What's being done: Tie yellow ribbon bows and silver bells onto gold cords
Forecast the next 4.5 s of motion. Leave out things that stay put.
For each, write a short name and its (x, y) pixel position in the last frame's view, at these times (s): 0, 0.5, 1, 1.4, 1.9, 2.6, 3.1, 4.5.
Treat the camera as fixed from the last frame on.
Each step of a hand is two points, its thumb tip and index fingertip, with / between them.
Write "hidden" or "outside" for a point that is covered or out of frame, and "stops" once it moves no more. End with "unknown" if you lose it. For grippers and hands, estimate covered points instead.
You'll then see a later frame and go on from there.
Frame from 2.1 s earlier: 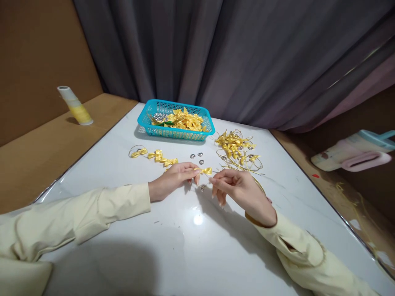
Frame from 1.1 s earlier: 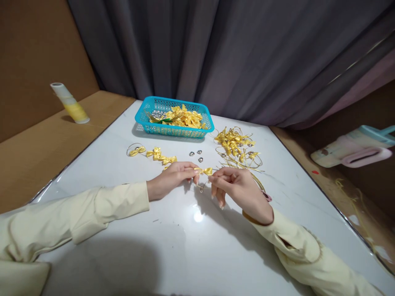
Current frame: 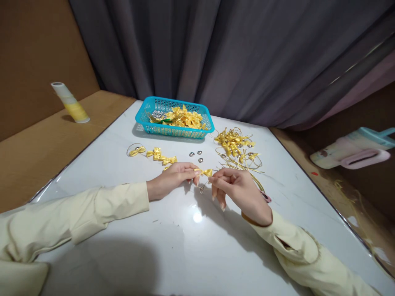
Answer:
right hand: (209, 179)/(215, 188) (209, 178)/(215, 187) (208, 184)/(212, 190) (205, 186)/(208, 193) (205, 183)/(206, 193) (205, 184)/(204, 194) (206, 184)/(205, 194) (210, 187)/(203, 184)

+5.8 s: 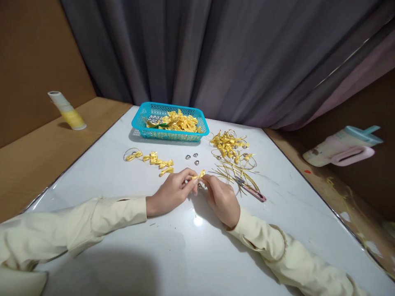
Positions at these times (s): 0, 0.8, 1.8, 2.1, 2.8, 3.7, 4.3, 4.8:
yellow ribbon bow with silver bell on gold cord: (199, 176) (212, 191) (215, 213) (212, 205) (208, 190) (207, 185) (210, 189) (214, 192)
left hand: (199, 178)/(198, 183) (200, 193)/(205, 195) (204, 215)/(211, 222) (204, 206)/(208, 211) (203, 191)/(203, 195) (203, 188)/(202, 195) (206, 192)/(204, 201) (208, 191)/(203, 200)
right hand: (208, 183)/(201, 183) (199, 179)/(190, 165) (208, 154)/(211, 146) (207, 156)/(211, 149) (211, 146)/(209, 156) (207, 191)/(208, 205) (210, 197)/(208, 202) (212, 214)/(206, 181)

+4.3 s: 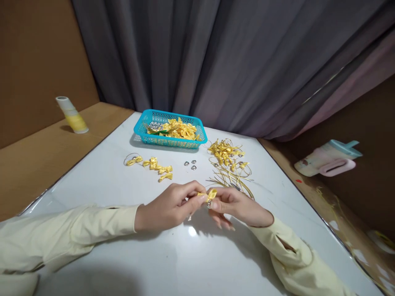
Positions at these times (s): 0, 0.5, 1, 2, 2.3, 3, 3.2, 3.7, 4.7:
yellow ribbon bow with silver bell on gold cord: (209, 196) (212, 198) (211, 194) (209, 197) (199, 201) (205, 203) (205, 208) (204, 212) (199, 207)
left hand: (205, 198)/(203, 207) (207, 197)/(202, 206) (208, 191)/(204, 203) (208, 193)/(210, 188) (208, 194)/(214, 190) (211, 206)/(211, 208) (212, 210)/(209, 213) (211, 211)/(206, 216) (197, 197)/(199, 193)
right hand: (208, 203)/(206, 208) (211, 220)/(205, 188) (208, 199)/(210, 211) (208, 202)/(220, 211) (200, 204)/(205, 207) (210, 197)/(214, 206) (215, 200)/(222, 209) (201, 180)/(204, 184) (219, 172)/(219, 174)

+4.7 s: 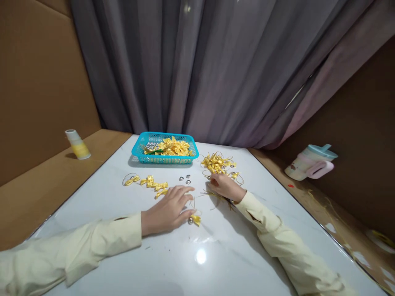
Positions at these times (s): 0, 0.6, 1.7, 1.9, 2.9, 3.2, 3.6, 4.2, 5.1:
yellow ribbon bow with silver bell on gold cord: (194, 220) (194, 216) (200, 218) (199, 217) (195, 212) stops
left hand: (190, 208)/(192, 205) (206, 175)/(217, 178) (184, 127)/(187, 146) (194, 135)/(193, 154) (189, 199)/(182, 228) (190, 214)/(182, 234) (189, 208)/(183, 225) (188, 207)/(178, 223) (191, 201)/(182, 216)
right hand: (211, 184)/(212, 186) (216, 159)/(211, 168) (214, 137)/(206, 134) (211, 137)/(203, 135) (202, 204)/(194, 193) (199, 217)/(196, 209) (196, 214)/(191, 208) (193, 210)/(186, 216) (193, 207)/(189, 210)

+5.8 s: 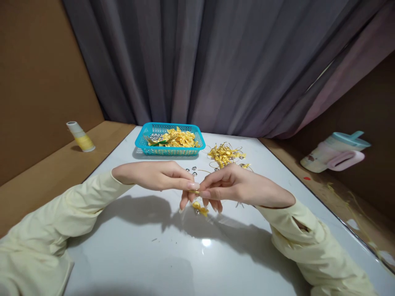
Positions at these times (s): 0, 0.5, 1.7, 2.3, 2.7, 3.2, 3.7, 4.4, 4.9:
left hand: (198, 189)/(197, 208) (195, 194)/(195, 211) (200, 202)/(195, 196) (202, 219)/(198, 208) (203, 211)/(201, 213) (204, 210)/(204, 211) (206, 216)/(199, 218) (205, 213)/(197, 221) (210, 214)/(201, 221)
right hand: (202, 197)/(199, 204) (202, 200)/(194, 203) (222, 205)/(224, 222) (210, 219)/(210, 233) (206, 217)/(206, 230) (210, 215)/(209, 221) (211, 212)/(210, 219) (210, 213)/(209, 218) (214, 214)/(211, 218)

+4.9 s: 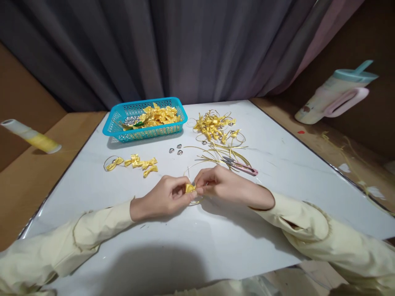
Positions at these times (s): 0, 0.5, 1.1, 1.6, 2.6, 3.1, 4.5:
yellow ribbon bow with silver bell on gold cord: (191, 189) (191, 189) (191, 186) (191, 187) (190, 187) (190, 187) (191, 181)
left hand: (195, 192)/(187, 200) (194, 190)/(188, 201) (192, 187)/(185, 198) (194, 188)/(187, 200) (195, 191)/(187, 198) (193, 188)/(185, 201) (190, 179)/(186, 192)
right hand: (200, 190)/(198, 195) (201, 191)/(198, 197) (202, 186)/(198, 191) (198, 189)/(197, 195) (199, 187)/(197, 193) (198, 188)/(196, 193) (196, 170)/(198, 177)

